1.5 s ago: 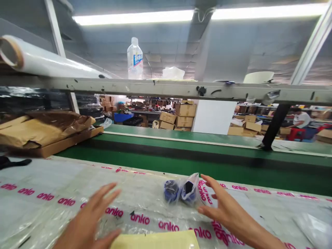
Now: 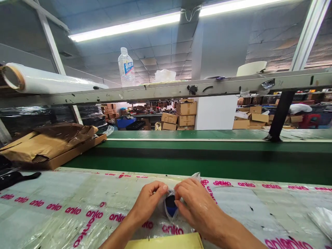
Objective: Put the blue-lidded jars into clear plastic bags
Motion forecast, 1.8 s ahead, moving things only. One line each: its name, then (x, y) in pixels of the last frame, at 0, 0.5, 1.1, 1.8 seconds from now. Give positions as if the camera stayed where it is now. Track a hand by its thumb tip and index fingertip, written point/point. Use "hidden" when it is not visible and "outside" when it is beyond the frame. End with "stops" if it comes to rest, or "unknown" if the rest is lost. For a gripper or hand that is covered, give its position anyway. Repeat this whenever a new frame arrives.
blue-lidded jar in clear plastic bag: (171, 205) (168, 205) (168, 203) (183, 198)
left hand: (167, 184)/(168, 195) (162, 197)/(168, 186) (172, 215)/(172, 195) (191, 212)/(187, 191)
right hand: (179, 200)/(176, 203) (178, 209)/(178, 214) (181, 200)/(177, 195) (190, 190)/(188, 195)

